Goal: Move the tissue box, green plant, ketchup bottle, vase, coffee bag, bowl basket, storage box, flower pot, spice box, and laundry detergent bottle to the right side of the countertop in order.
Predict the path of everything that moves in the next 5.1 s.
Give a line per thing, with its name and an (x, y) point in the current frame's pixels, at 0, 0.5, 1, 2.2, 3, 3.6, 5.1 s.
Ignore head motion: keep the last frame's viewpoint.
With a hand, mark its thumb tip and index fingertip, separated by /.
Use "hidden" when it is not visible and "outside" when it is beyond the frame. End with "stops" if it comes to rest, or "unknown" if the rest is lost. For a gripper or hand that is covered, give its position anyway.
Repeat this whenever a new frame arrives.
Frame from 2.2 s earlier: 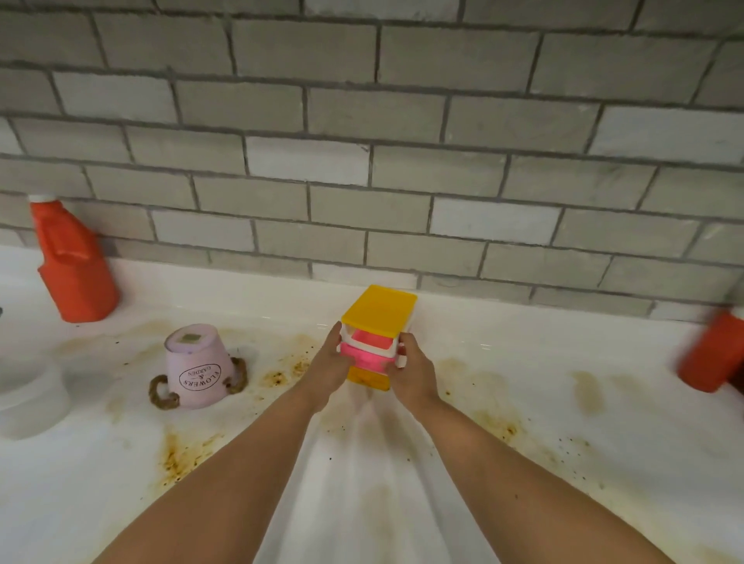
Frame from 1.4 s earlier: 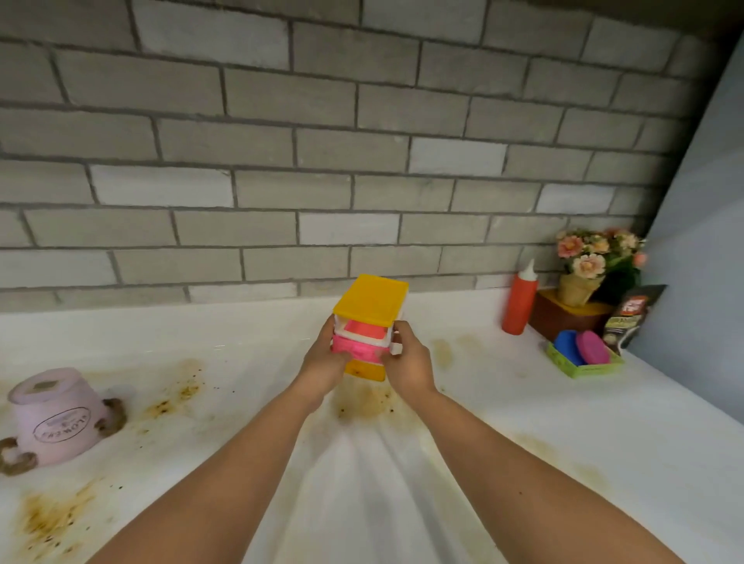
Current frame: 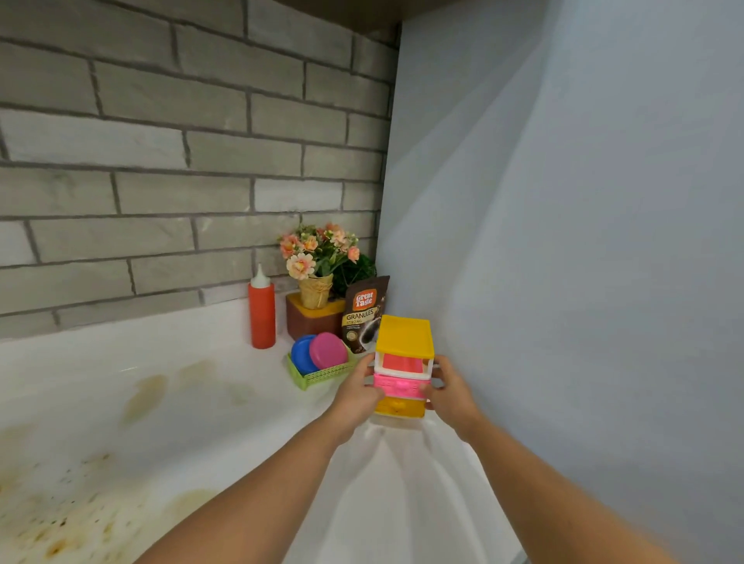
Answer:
yellow and pink mini drawer box: (403, 366) (404, 355) (399, 351) hidden hidden hidden (397, 355)
left hand: (398, 382)/(385, 350) (417, 374)/(395, 348) (415, 370)/(392, 342) outside unknown
right hand: (418, 385)/(418, 362) (419, 373)/(414, 352) (408, 363)/(419, 339) outside unknown

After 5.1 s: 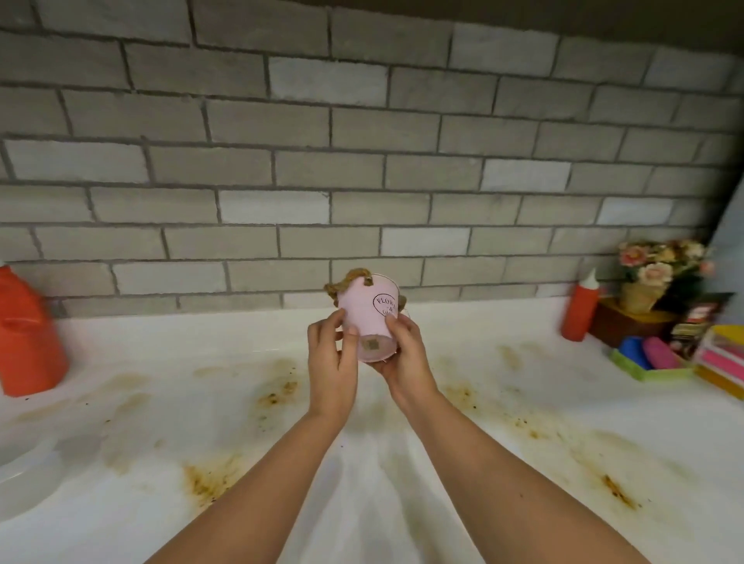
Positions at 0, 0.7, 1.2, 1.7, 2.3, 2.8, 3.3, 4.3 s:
pink flower pot with rope handles: (371, 314) (716, 376) outside outside outside stops
left hand: (349, 325)/(346, 309) (674, 356)/(684, 366) outside outside outside outside/(732, 319) (676, 329)/(663, 329) (207, 451)/(201, 453)
right hand: (382, 320)/(384, 316) (724, 390)/(729, 359) outside outside outside outside (735, 332)/(737, 329) (309, 374)/(311, 363)

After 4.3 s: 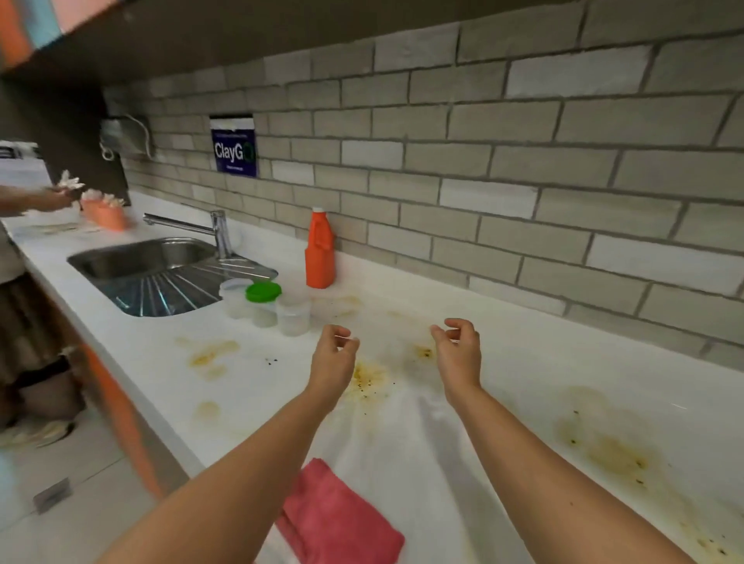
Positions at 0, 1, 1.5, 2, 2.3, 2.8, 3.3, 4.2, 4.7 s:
clear spice box with green lid: (264, 305) (264, 305) (265, 301) (336, 301) (415, 328) (617, 436) outside hidden hidden
left hand: (353, 335)/(350, 335) (249, 293)/(239, 312) (261, 292)/(255, 303) (335, 293)/(327, 302) (417, 318)/(409, 326) (614, 417)/(589, 418) outside unknown
right hand: (435, 326)/(443, 321) (298, 298)/(314, 305) (304, 309)/(307, 310) (379, 317)/(384, 321) (471, 353)/(471, 358) (741, 510)/outside outside unknown

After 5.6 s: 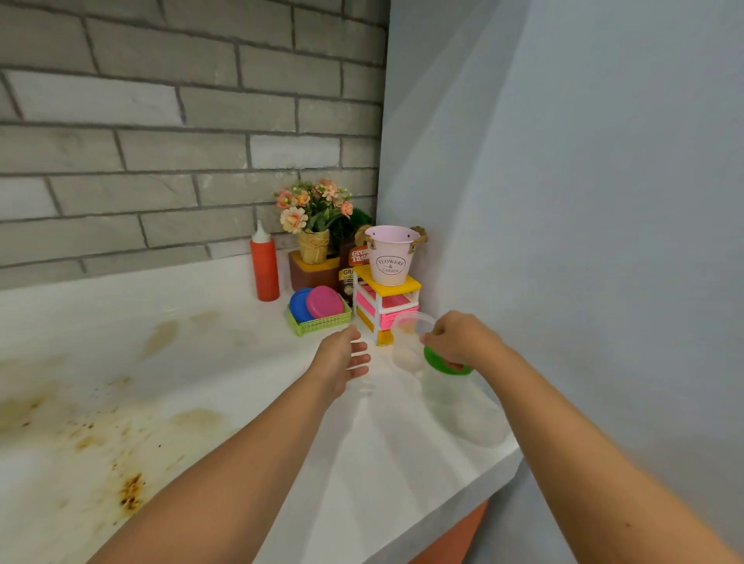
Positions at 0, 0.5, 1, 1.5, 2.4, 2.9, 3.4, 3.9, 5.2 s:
left hand: (353, 328)/(360, 337) (90, 364)/(98, 378) outside unknown
right hand: (423, 333)/(434, 342) (159, 376)/(188, 385) outside unknown

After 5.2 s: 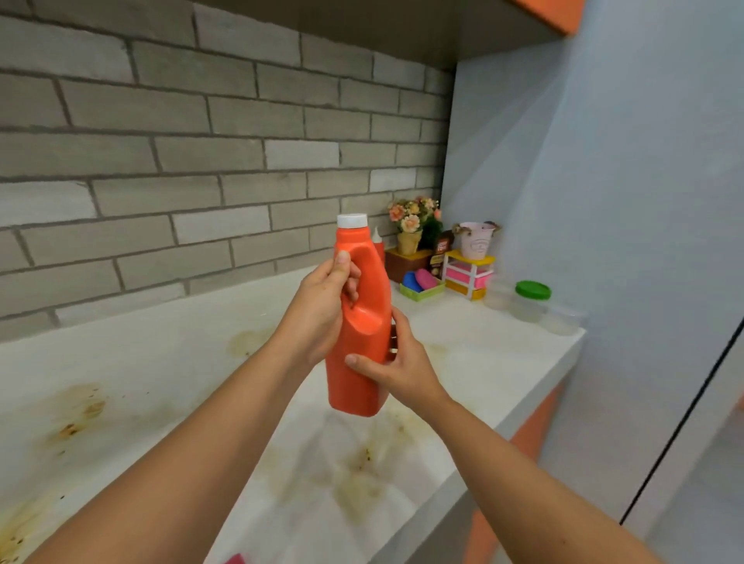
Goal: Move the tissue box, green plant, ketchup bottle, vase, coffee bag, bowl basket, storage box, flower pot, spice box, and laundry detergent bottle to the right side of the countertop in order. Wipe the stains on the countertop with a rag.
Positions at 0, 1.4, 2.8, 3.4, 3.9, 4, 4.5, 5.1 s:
orange detergent bottle: (359, 319) (480, 283) (473, 287) (473, 287) hidden hidden hidden hidden
pink rag: (235, 559) (235, 559) (235, 559) (235, 559) (235, 559) (235, 559) outside outside
left hand: (343, 250)/(358, 274) (523, 239)/(533, 243) (438, 265)/(444, 273) (246, 369)/(262, 380) outside outside outside unknown
right hand: (343, 356)/(374, 302) (507, 295)/(516, 274) (463, 285)/(457, 277) (301, 354)/(291, 360) (127, 535)/(112, 525) outside outside outside

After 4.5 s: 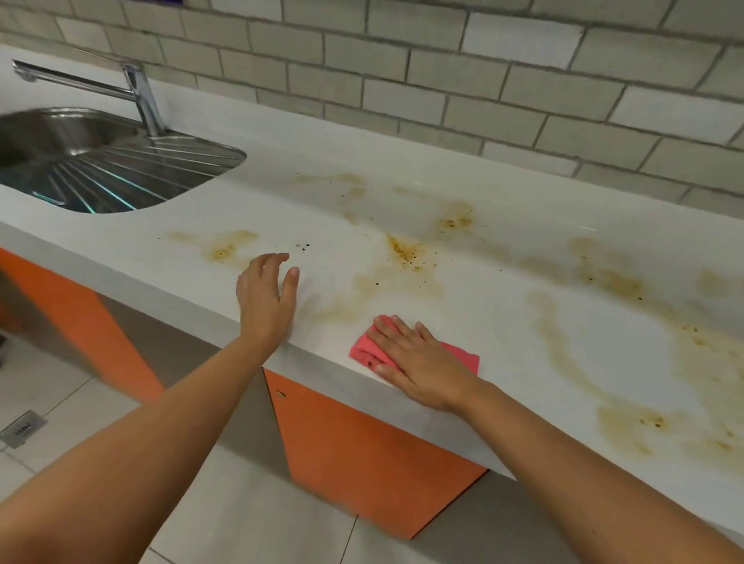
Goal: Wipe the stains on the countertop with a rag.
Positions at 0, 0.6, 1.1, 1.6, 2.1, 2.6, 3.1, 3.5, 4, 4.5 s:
pink rag: (413, 357) (372, 310) (338, 313) (348, 328) (387, 269) (361, 262) (355, 266) (363, 288) (368, 297) (372, 291)
left hand: (293, 267)/(288, 259) (207, 244)/(200, 224) (204, 238)/(200, 219) (187, 231)/(183, 213) (190, 233)/(188, 216) (189, 232)/(188, 218) (188, 233)/(191, 218) (186, 232)/(190, 219) (182, 230)/(189, 218) (145, 215)/(151, 202)
right hand: (374, 363)/(367, 324) (303, 278)/(316, 259) (250, 280)/(266, 259) (252, 285)/(252, 272) (331, 248)/(328, 231) (306, 231)/(296, 229) (292, 230)/(292, 222) (289, 242)/(291, 231) (290, 251)/(292, 241) (284, 245)/(299, 233)

